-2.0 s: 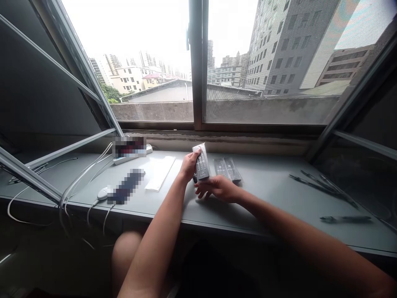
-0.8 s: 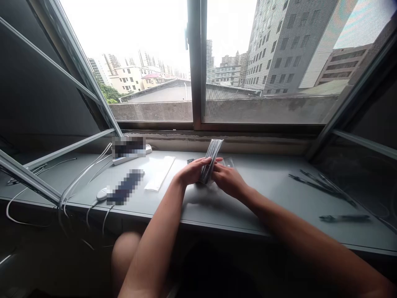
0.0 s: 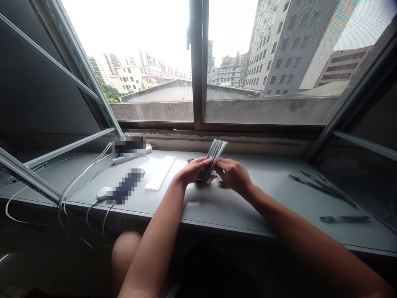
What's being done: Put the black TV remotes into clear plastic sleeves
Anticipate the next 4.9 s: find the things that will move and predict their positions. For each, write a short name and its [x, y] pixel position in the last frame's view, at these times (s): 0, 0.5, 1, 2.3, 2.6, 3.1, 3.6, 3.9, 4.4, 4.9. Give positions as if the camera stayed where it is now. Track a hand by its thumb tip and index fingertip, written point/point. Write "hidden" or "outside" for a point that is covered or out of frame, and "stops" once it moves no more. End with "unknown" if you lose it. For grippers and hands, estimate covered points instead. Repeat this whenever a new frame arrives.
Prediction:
black remote in clear plastic sleeve: [212, 161] [202, 155] [207, 155] [215, 170] stops
left hand: [213, 160]/[217, 161] [205, 151]/[209, 149] [208, 152]/[208, 150] [213, 169]/[212, 169] [212, 169]/[212, 169] [208, 168]/[212, 168] [202, 167]/[206, 165] [204, 165]/[206, 165] [181, 160]/[177, 163] [179, 159]/[174, 153]
right hand: [215, 167]/[213, 167] [209, 169]/[214, 151] [210, 167]/[212, 153] [221, 167]/[216, 165] [215, 171]/[213, 164] [210, 177]/[210, 164] [208, 179]/[211, 166] stops

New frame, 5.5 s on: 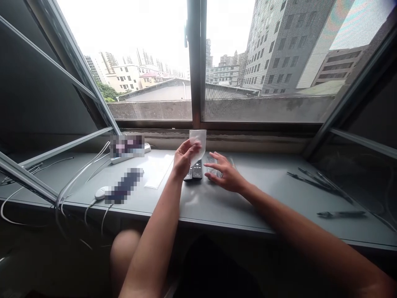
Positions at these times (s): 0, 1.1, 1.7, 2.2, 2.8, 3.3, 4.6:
clear plastic sleeve: [197, 147] [204, 152] [201, 152] [199, 153] [200, 153] [192, 155] [187, 158]
left hand: [197, 146]/[195, 140] [196, 150]/[197, 148] [195, 149]/[197, 149] [197, 149]/[199, 150] [193, 149]/[197, 147] [184, 149]/[189, 146] [167, 154]/[175, 149]
right hand: [207, 175]/[204, 166] [219, 161]/[214, 152] [217, 162]/[211, 154] [214, 165]/[209, 160] [210, 172]/[207, 155] [207, 178]/[201, 160] [210, 173]/[202, 160]

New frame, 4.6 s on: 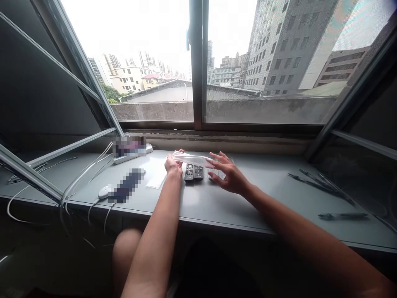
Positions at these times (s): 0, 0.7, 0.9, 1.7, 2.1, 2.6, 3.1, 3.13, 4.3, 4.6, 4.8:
clear plastic sleeve: [188, 159] [187, 156] [182, 158] stops
black TV remote: [198, 171] [198, 171] [198, 171] [198, 171] [198, 168] [206, 165] [212, 162] [212, 162] [216, 159] [217, 157] [218, 157]
left hand: [169, 155]/[177, 150] [185, 146]/[185, 145] [178, 148]/[175, 148] [174, 148]/[171, 149] stops
right hand: [211, 173]/[204, 161] [206, 180]/[201, 161] [208, 175]/[202, 163] [200, 182]/[192, 175] [200, 184]/[194, 180] [208, 167]/[204, 164] [220, 157]/[217, 160] [220, 156]/[217, 160] [214, 173]/[212, 160] [221, 155]/[212, 156] [222, 154]/[211, 156]

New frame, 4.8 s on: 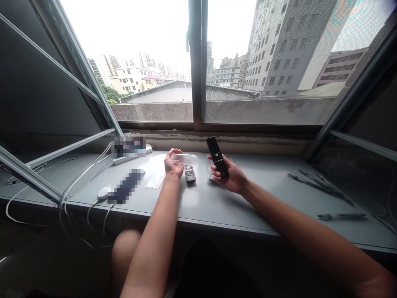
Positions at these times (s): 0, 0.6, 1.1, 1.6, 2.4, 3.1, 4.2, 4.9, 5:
black TV remote: [217, 157] [219, 156] [219, 160] [218, 163] [216, 161] [219, 163] [218, 163] [214, 166] [213, 170]
right hand: [221, 155]/[210, 157] [222, 151]/[213, 153] [221, 156]/[213, 156] [221, 157]/[211, 158] [219, 157]/[211, 159] [220, 157]/[212, 159] [220, 159]/[211, 159] [209, 170]/[209, 163] [209, 172]/[208, 167]

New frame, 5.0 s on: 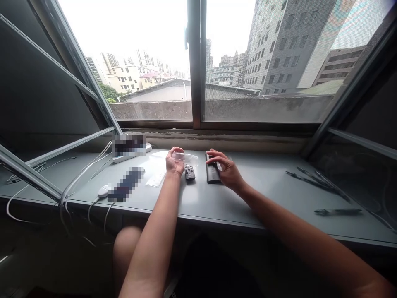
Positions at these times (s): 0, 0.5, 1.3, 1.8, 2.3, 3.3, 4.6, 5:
clear plastic sleeve: [180, 157] [180, 157] [180, 157] [179, 157] [177, 157] [188, 147] stops
black TV remote: [212, 167] [211, 159] [210, 167] [209, 163] [209, 167] [209, 165] [200, 158] [198, 156]
left hand: [175, 148]/[173, 149] [175, 148]/[173, 148] [175, 148]/[173, 149] [172, 148]/[171, 149] [165, 149]/[166, 151] [200, 153]/[201, 145] [190, 147]/[193, 142] [190, 147]/[192, 143]
right hand: [208, 169]/[207, 165] [208, 166]/[207, 162] [207, 171]/[207, 164] [210, 161]/[206, 161] [208, 165]/[207, 163] [215, 158]/[208, 157] [207, 163]/[208, 172] [207, 166]/[204, 159]

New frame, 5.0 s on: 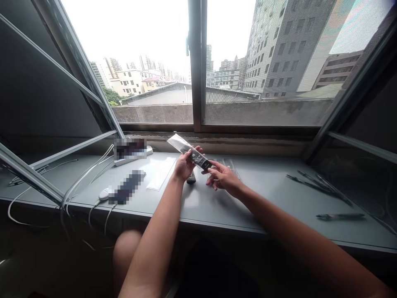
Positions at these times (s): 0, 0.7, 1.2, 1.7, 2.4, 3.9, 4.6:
clear plastic sleeve: [187, 150] [197, 154] [193, 160] [202, 162] [197, 166] [199, 162] [200, 163]
left hand: [191, 150]/[193, 147] [201, 155]/[204, 152] [188, 150]/[190, 144] [198, 153]/[200, 147] [186, 151]/[188, 144] [196, 151]/[199, 145] [198, 151]/[203, 150]
right hand: [208, 169]/[205, 162] [206, 170]/[210, 174] [204, 176]/[206, 174] [206, 170]/[207, 173] [204, 173]/[206, 177] [200, 179]/[201, 185] [201, 185]/[200, 190]

